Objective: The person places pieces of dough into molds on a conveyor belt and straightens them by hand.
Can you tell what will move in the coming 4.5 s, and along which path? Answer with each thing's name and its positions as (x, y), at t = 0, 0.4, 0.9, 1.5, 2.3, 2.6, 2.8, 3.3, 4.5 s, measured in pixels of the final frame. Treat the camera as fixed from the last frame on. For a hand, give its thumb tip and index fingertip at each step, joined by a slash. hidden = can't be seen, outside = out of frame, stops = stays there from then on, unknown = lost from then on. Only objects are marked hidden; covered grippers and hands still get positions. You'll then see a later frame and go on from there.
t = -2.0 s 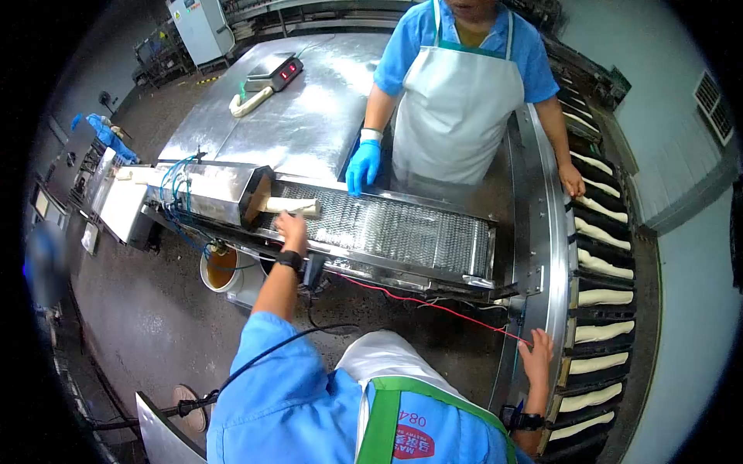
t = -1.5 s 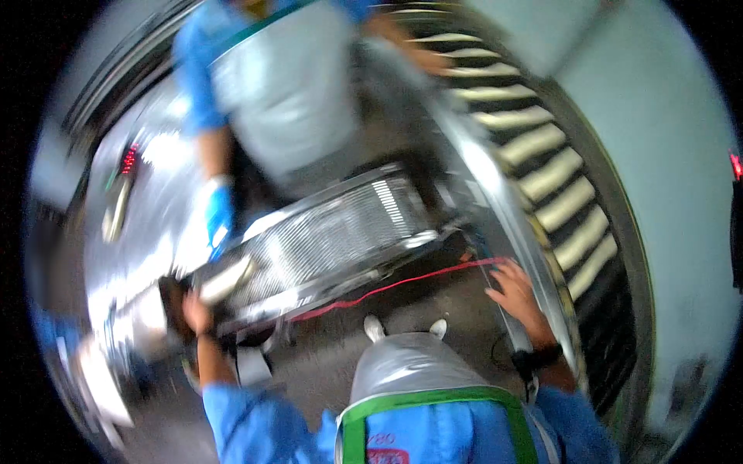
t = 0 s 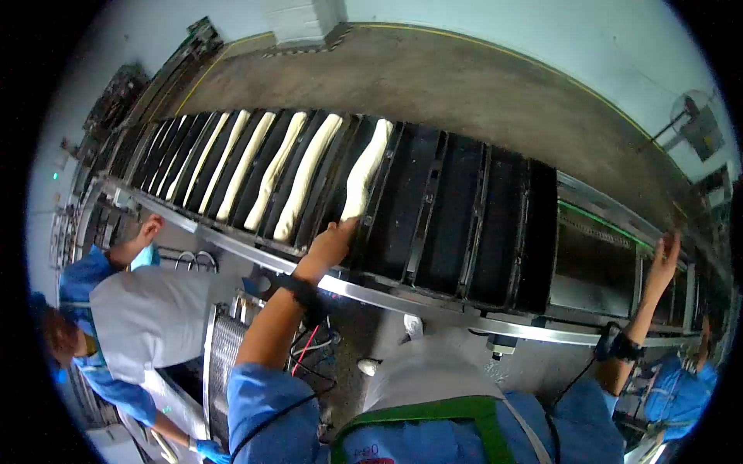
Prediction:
long dough strip: (366, 169) (361, 197) (350, 209) stops
long dough strip: hidden hidden hidden hidden (258, 450) (260, 455) outside (215, 423) (487, 190)
black five-slot mold tray: (418, 209) (426, 226) (435, 217) (410, 207) (420, 195) (411, 204) (409, 203) (422, 197) (441, 181)
left hand: (342, 239)/(350, 219) (338, 262)/(340, 250) (321, 373)/(313, 363) (286, 451)/(278, 451) (254, 448)/(264, 455) (260, 447)/(255, 445) outside outside/(249, 450) (504, 161)/(511, 147)
right hand: (660, 243)/(678, 233) (505, 316)/(508, 301) (504, 297)/(504, 291) (485, 290)/(494, 283) (495, 278)/(504, 272) (488, 291)/(497, 288) (487, 292)/(495, 291) (498, 293)/(504, 292) (507, 295)/(513, 292)

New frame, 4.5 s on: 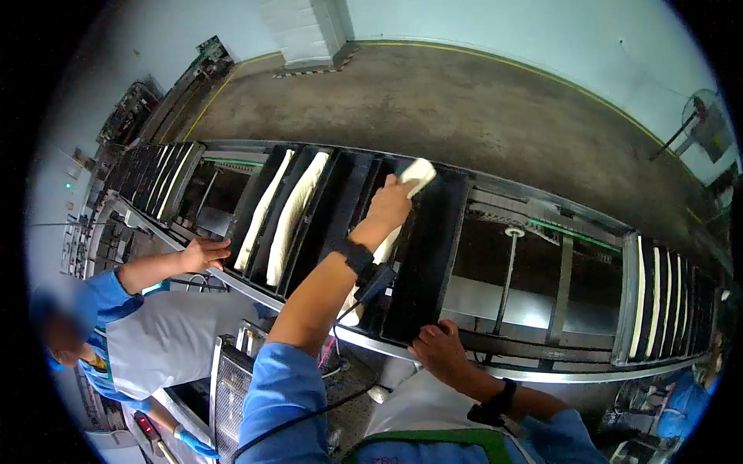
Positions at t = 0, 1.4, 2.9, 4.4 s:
long dough strip: (389, 238) (262, 243) stops
black five-slot mold tray: (342, 232) (317, 253) (291, 255) (276, 250)
left hand: (404, 203)/(416, 183) (293, 411)/(290, 396) outside outside
right hand: (413, 351)/(421, 347) (412, 349)/(416, 344) (385, 352)/(391, 347) (348, 358)/(352, 347)

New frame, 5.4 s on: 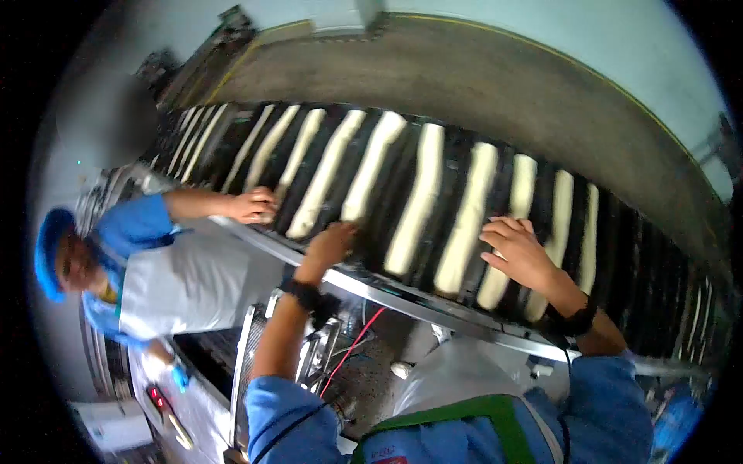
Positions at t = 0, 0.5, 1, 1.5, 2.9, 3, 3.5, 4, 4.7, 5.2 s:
long dough strip: (371, 166) (332, 195) (332, 195) (332, 195) (332, 195) (332, 195) hidden hidden hidden hidden
long dough strip: hidden hidden outside (310, 461) (572, 236) (562, 241) (508, 215) stops
black five-slot mold tray: (639, 278) (639, 278) hidden hidden (642, 309) (645, 313) (620, 318) (594, 323) (570, 327) (569, 336)
left hand: (348, 249)/(355, 232) (344, 304)/(346, 286) (324, 462)/(309, 458) outside (563, 306)/(570, 292) (557, 310)/(559, 299) (471, 439)/(467, 433) outside outside outside
right hand: (488, 257)/(485, 237) (569, 291)/(575, 278) (584, 280)/(598, 286) (575, 304)/(586, 295) (645, 347)/(651, 334) (641, 354)/(647, 341) (637, 349)/(636, 340) (625, 351)/(625, 342) (609, 350)/(611, 338) (597, 354)/(597, 347)

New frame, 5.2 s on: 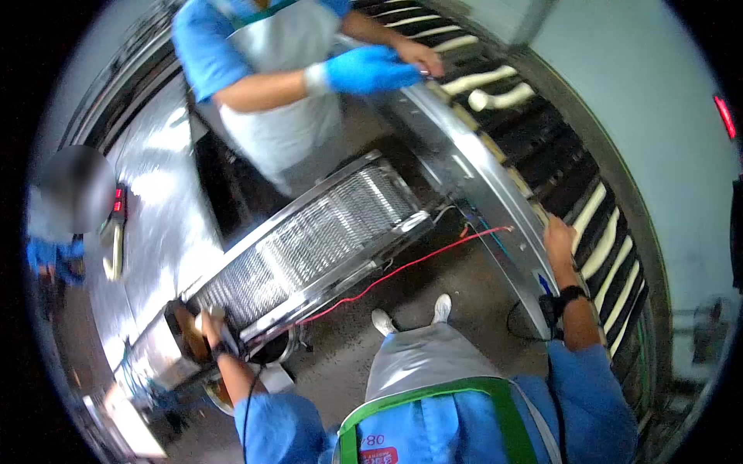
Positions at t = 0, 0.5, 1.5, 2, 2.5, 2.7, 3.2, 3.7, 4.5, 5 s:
long dough strip: (207, 318) (220, 251) (578, 155) (561, 153) (558, 154) (568, 151) (574, 150) (543, 121) stops
long dough strip: hidden hidden hidden hidden hidden hidden hidden hidden (195, 388) (210, 325)
black five-slot mold tray: (528, 139) (539, 143) (547, 135) (544, 135) (542, 136) (545, 133) (550, 131) (555, 137) (547, 127) (512, 88)
left hand: (213, 310)/(203, 305) (187, 293)/(200, 271) (550, 169)/(544, 159) (562, 154)/(560, 154) (571, 140)/(579, 139) (546, 162)/(547, 156) (541, 176)/(548, 167) (536, 246)/(543, 211) (203, 295)/(195, 258) (204, 319)/(207, 334)
right hand: (549, 227)/(550, 218) (556, 233)/(556, 223) (566, 228)/(564, 217) (562, 227)/(561, 214) (566, 231)/(565, 218) (567, 230)/(567, 215) (570, 228)/(569, 216) (562, 232)/(567, 208) (632, 211)/(611, 170) (533, 182)/(542, 176)

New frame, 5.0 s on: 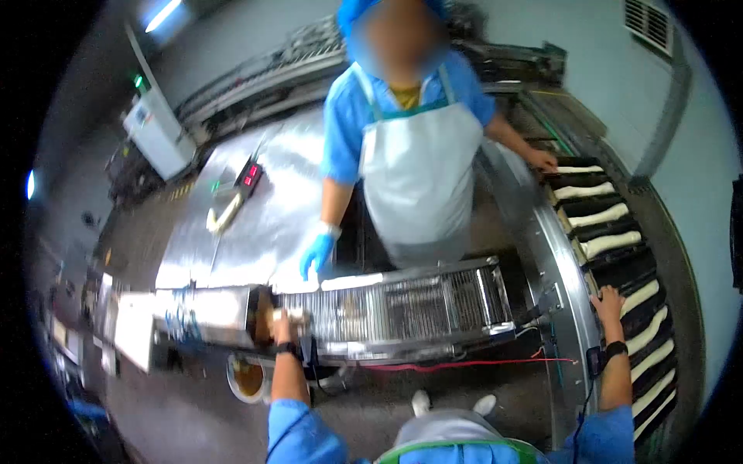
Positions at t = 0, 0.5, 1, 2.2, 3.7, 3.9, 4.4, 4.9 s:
long dough strip: (290, 316) (296, 327) (502, 274) (647, 274) (624, 247) (624, 247) (624, 247) hidden
black five-slot mold tray: (597, 218) (602, 217) (617, 241) (617, 218) hidden hidden hidden hidden
left hand: (290, 308)/(282, 321) (289, 329)/(290, 327) (465, 277)/(464, 259) (598, 301)/(598, 293) (294, 341)/(291, 338) (296, 342)/(293, 342) (298, 351)/(298, 348) (298, 331)/(304, 327)
right hand: (593, 299)/(602, 294) (595, 303)/(603, 300) (597, 332)/(606, 321) (599, 322)/(607, 300) (576, 387)/(595, 357) (579, 398)/(599, 370) (571, 426)/(593, 401) (570, 461)/(594, 443)

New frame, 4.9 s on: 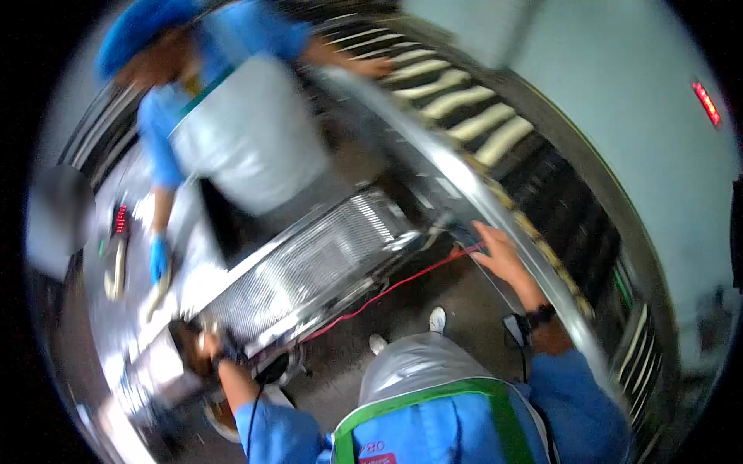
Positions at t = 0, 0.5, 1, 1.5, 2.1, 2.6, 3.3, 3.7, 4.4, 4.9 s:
long dough strip: (206, 339) (234, 351) (430, 117) (558, 176) (559, 176) stops
black five-slot mold tray: (563, 226) (563, 226) (561, 177) (563, 163) (563, 163) (560, 171) stops
left hand: (202, 322)/(207, 319) (217, 341)/(220, 334) (420, 129)/(415, 130) (545, 178)/(547, 171) (532, 209)/(537, 197) (302, 309)/(300, 299) (221, 336)/(219, 332) (224, 345)/(224, 343) (210, 335)/(206, 347) (199, 335)/(208, 348)
right hand: (478, 256)/(480, 224) (544, 253)/(552, 226) (584, 260)/(590, 251) (596, 260)/(600, 251) (603, 267)/(606, 264) (590, 257)/(597, 255) (591, 258)/(599, 248) (592, 257)/(600, 249) (595, 259)/(606, 253) (594, 259)/(605, 254)

